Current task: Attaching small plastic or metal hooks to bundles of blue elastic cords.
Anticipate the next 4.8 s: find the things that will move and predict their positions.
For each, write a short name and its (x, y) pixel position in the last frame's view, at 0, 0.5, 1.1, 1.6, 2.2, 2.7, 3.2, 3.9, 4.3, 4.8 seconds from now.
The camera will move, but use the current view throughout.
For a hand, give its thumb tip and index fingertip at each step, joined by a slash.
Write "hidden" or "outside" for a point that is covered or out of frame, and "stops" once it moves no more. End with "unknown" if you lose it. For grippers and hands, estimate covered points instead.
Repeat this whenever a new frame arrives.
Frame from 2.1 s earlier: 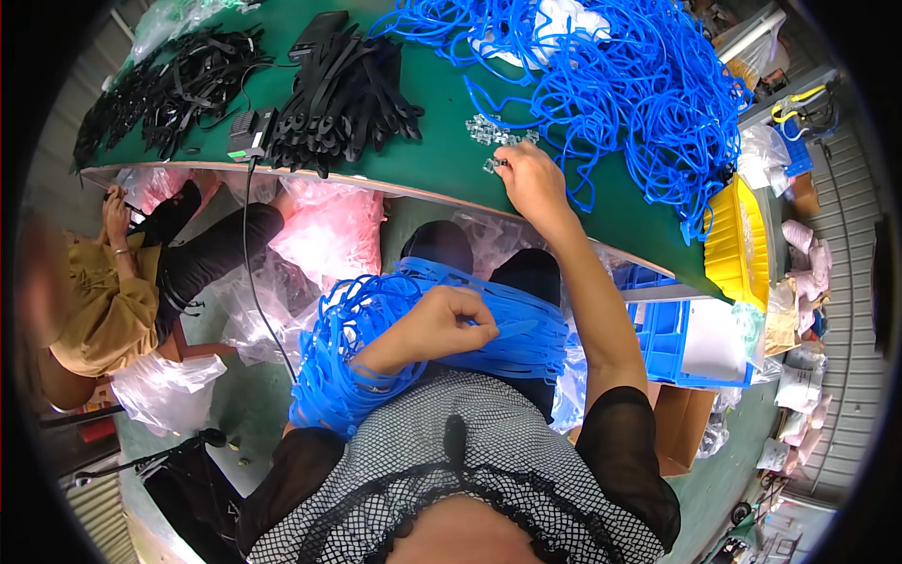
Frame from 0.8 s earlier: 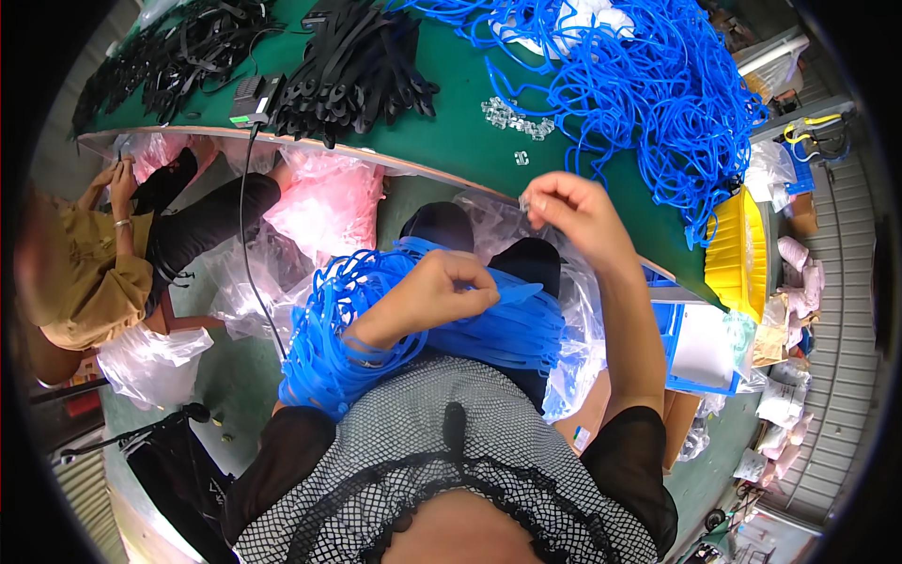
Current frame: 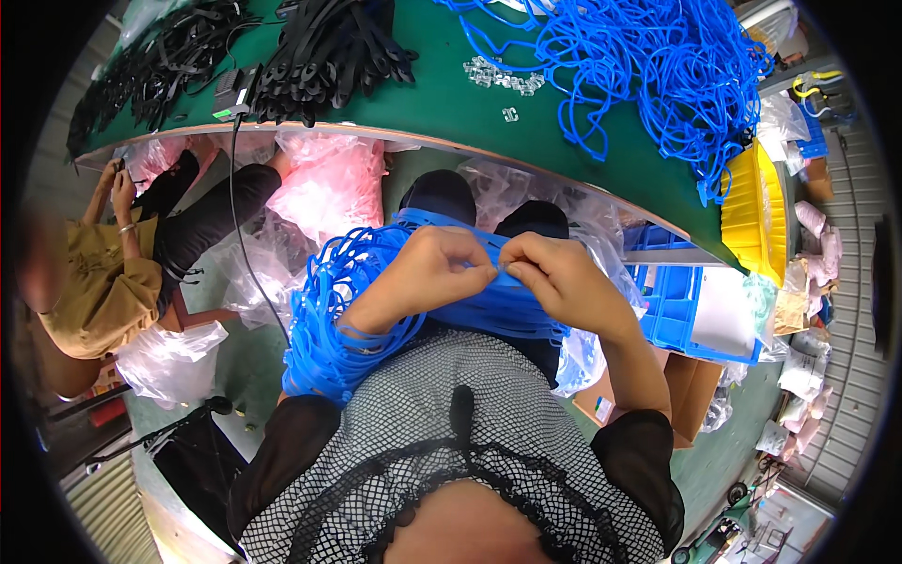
small clear plastic buckle: (500, 266) (501, 282) (508, 265) (506, 256) (490, 230) (492, 244) (489, 246) (489, 257) hidden hidden
flat blue elastic strap: (500, 274) (496, 285) (504, 273) (496, 262) (488, 236) (486, 247) (487, 249) (489, 260) stops
blue elastic cord loop: hidden hidden hidden hidden hidden hidden (406, 208) (394, 203) (388, 200) (400, 215)
left hand: (488, 274)/(483, 274) (483, 288)/(483, 290) (498, 277)/(508, 260) (495, 272)/(502, 245) (482, 244)/(489, 227) (490, 266)/(483, 249) (482, 260)/(475, 245) (480, 270)/(476, 258) stops
right hand: (516, 264)/(514, 256) (512, 286)/(509, 277) (515, 265)/(513, 257) (511, 264)/(511, 267) (500, 232)/(502, 226) (503, 254)/(504, 243) (499, 247)/(507, 273) (498, 256)/(503, 274) (497, 259)/(498, 269) (498, 265)/(503, 276)

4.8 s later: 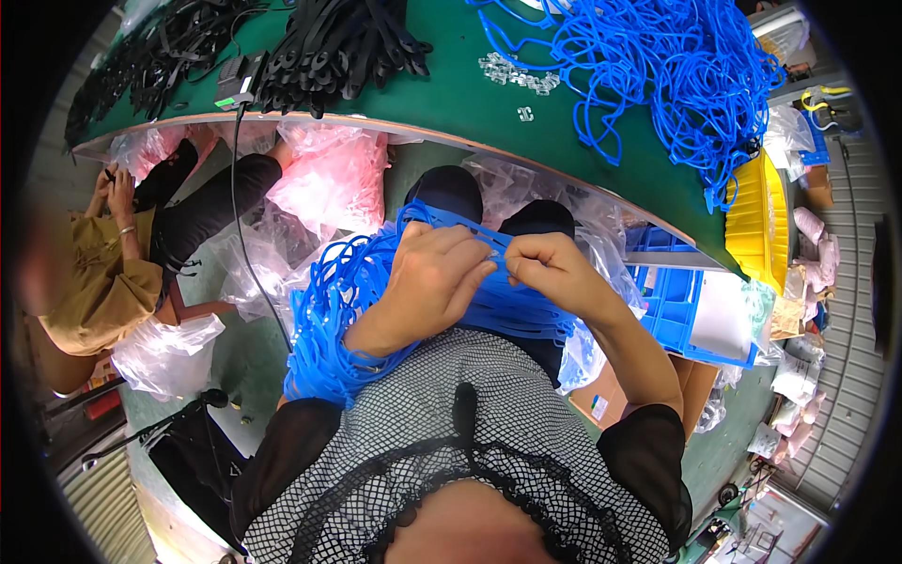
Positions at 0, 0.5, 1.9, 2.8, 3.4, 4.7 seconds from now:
flat blue elastic strap: (499, 261) (505, 279) (604, 268) (606, 327) (512, 320) (484, 226)
blue elastic cord loop: (413, 213) hidden (649, 199) (668, 211) (493, 195) (508, 220)
left hand: (487, 268)/(485, 256) (497, 295)/(492, 287) (494, 291)/(516, 284) (480, 235)/(522, 246) (486, 217)/(513, 198) (478, 213)/(500, 225)
right hand: (511, 267)/(515, 278) (508, 271)/(514, 285) (718, 248)/(686, 226) (700, 303)/(687, 271) (553, 287)/(537, 268) (519, 283)/(552, 221)

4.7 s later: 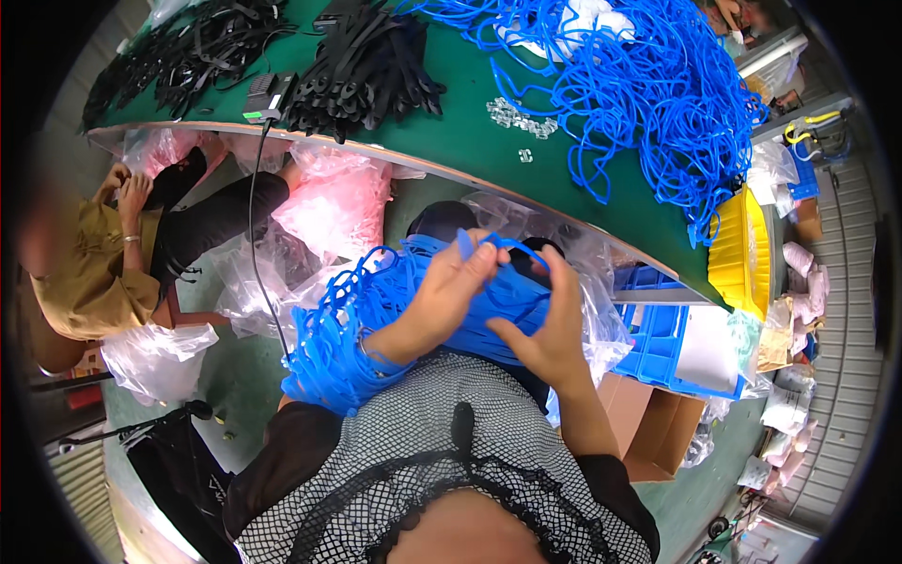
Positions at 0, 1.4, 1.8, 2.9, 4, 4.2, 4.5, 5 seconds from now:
small clear plastic buckle: (526, 155) (526, 155) (526, 155) (526, 155) (526, 155) (526, 155) (526, 155) (537, 188)
flat blue elastic strap: (486, 254) (499, 271) (503, 265) (543, 298) (530, 297) (538, 290) (534, 271) (541, 279)
blue elastic cord loop: (507, 250) hidden hidden hidden hidden hidden hidden (537, 247)
left hand: (482, 240)/(501, 253) (489, 268)/(496, 255) (498, 252)/(499, 250) (523, 295)/(513, 295) (518, 286)/(517, 273) (522, 279)/(522, 263) (534, 184)/(536, 172) (530, 191)/(536, 179)
right hand: (514, 308)/(547, 252) (499, 327)/(523, 259) (498, 294)/(525, 248) (559, 319)/(559, 308) (549, 317)/(551, 317) (558, 310)/(557, 312) (561, 292)/(561, 294) (564, 292)/(568, 290)

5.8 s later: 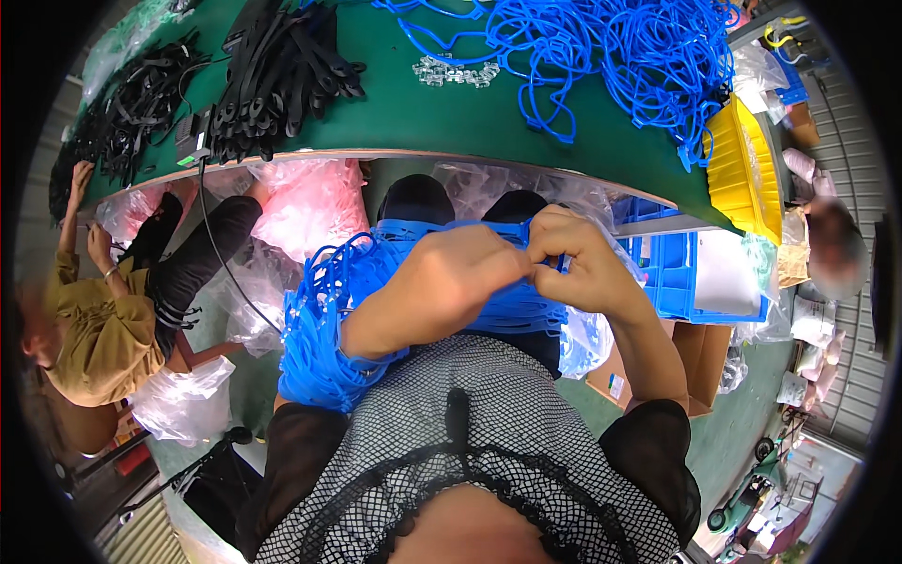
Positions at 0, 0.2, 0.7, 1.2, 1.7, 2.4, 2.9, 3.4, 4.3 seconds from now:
small clear plastic buckle: (504, 209) (508, 228) (519, 276) (513, 293) (502, 273) (496, 266) (494, 300) (498, 266) hidden
flat blue elastic strap: (533, 278) (534, 279) (521, 278) (510, 299) (500, 282) (494, 276) (491, 304) (497, 270) (347, 284)
blue elastic cord loop: hidden hidden hidden (472, 233) hidden hidden hidden hidden (334, 283)
left hand: (504, 275)/(521, 265) (509, 283)/(523, 270) (509, 286)/(507, 272) (500, 295)/(511, 315) (497, 280)/(508, 283) (487, 273)/(484, 277) (487, 291)/(486, 304) (481, 269)/(481, 260) (479, 238)/(493, 235)
right hand: (536, 276)/(538, 271) (538, 279)/(536, 278) (535, 279)/(533, 279) (526, 297)/(525, 289) (511, 296)/(513, 269) (507, 280)/(507, 263) (513, 310)/(507, 297) (506, 266)/(491, 251) (350, 309)/(328, 280)

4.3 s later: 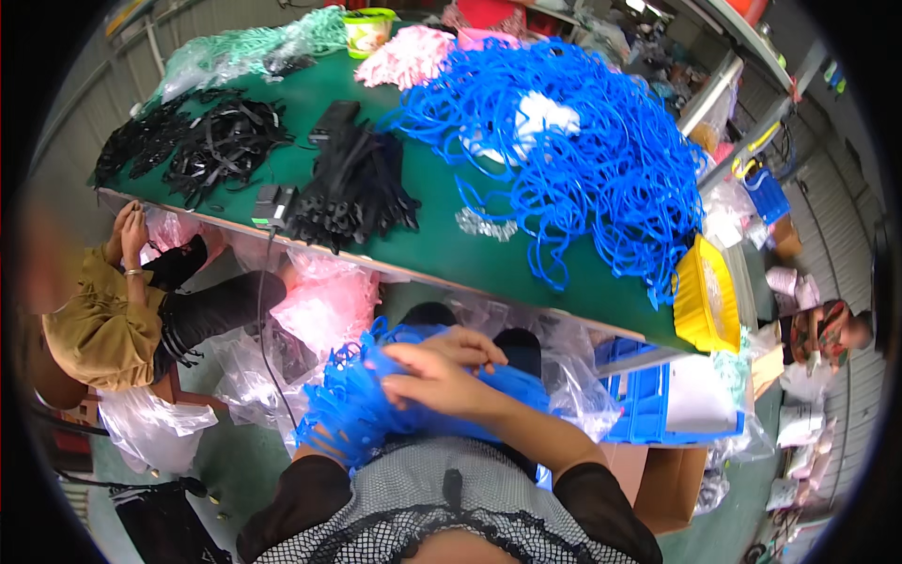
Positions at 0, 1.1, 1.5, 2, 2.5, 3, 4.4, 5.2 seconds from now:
blue elastic cord loop: hidden (582, 264) (527, 372) (468, 358) (477, 376) (493, 388) (474, 371) (467, 365)
flat blue elastic strap: hidden hidden hidden hidden hidden (538, 401) (508, 357) (471, 368)
left hand: (482, 357)/(492, 356) (507, 366)/(514, 353) (515, 376)/(519, 358) (465, 349)/(468, 344) (475, 364)/(478, 360) (495, 378)/(497, 372) (472, 367)/(480, 363) (458, 364)/(466, 365)
right hand: (383, 384)/(368, 361) (621, 277)/(613, 269) (523, 377)/(519, 363) (536, 391)/(541, 380) (541, 396)/(548, 388) (544, 398)/(548, 395) (516, 364)/(507, 368) (481, 365)/(478, 377)

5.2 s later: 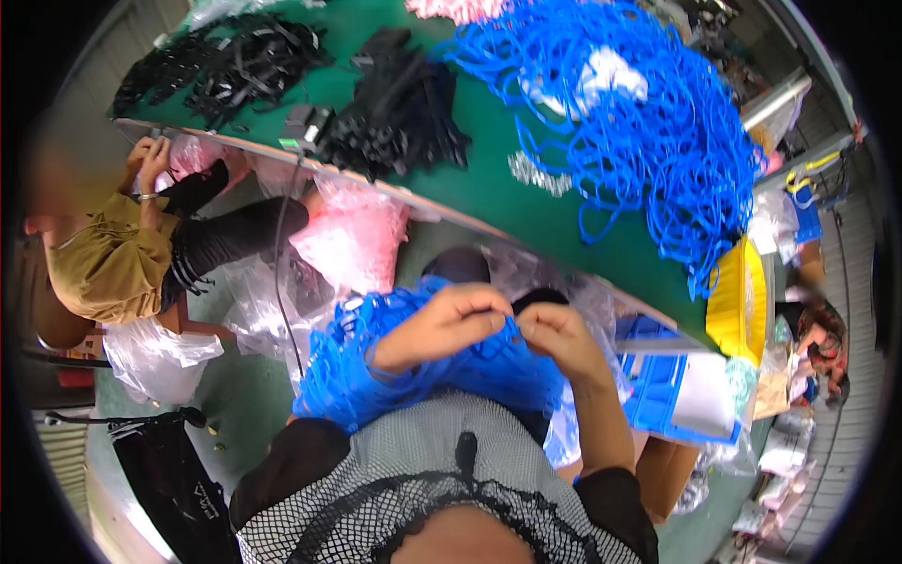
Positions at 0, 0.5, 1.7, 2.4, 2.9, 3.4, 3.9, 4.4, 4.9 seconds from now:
blue elastic cord loop: (509, 324) (509, 326) (521, 319) (454, 289) (435, 341) (438, 345) hidden hidden hidden
flat blue elastic strap: (513, 329) (514, 329) (526, 324) (506, 318) (504, 320) (507, 321) (511, 349) (511, 349) (514, 356)
left hand: (502, 323)/(509, 325) (496, 321)/(507, 325) (515, 323)/(517, 313) (481, 318)/(483, 323) (469, 323)/(470, 329) (470, 327)/(470, 333) (494, 345)/(492, 351) (495, 351)/(495, 356) (498, 356)/(497, 360)
right hand: (523, 327)/(517, 339) (523, 322)/(514, 336) (526, 329)/(533, 325) (530, 317)/(523, 317) (537, 309)/(527, 297) (538, 309)/(530, 299) (532, 225)/(532, 216) (525, 193)/(528, 186) (523, 241)/(533, 221)

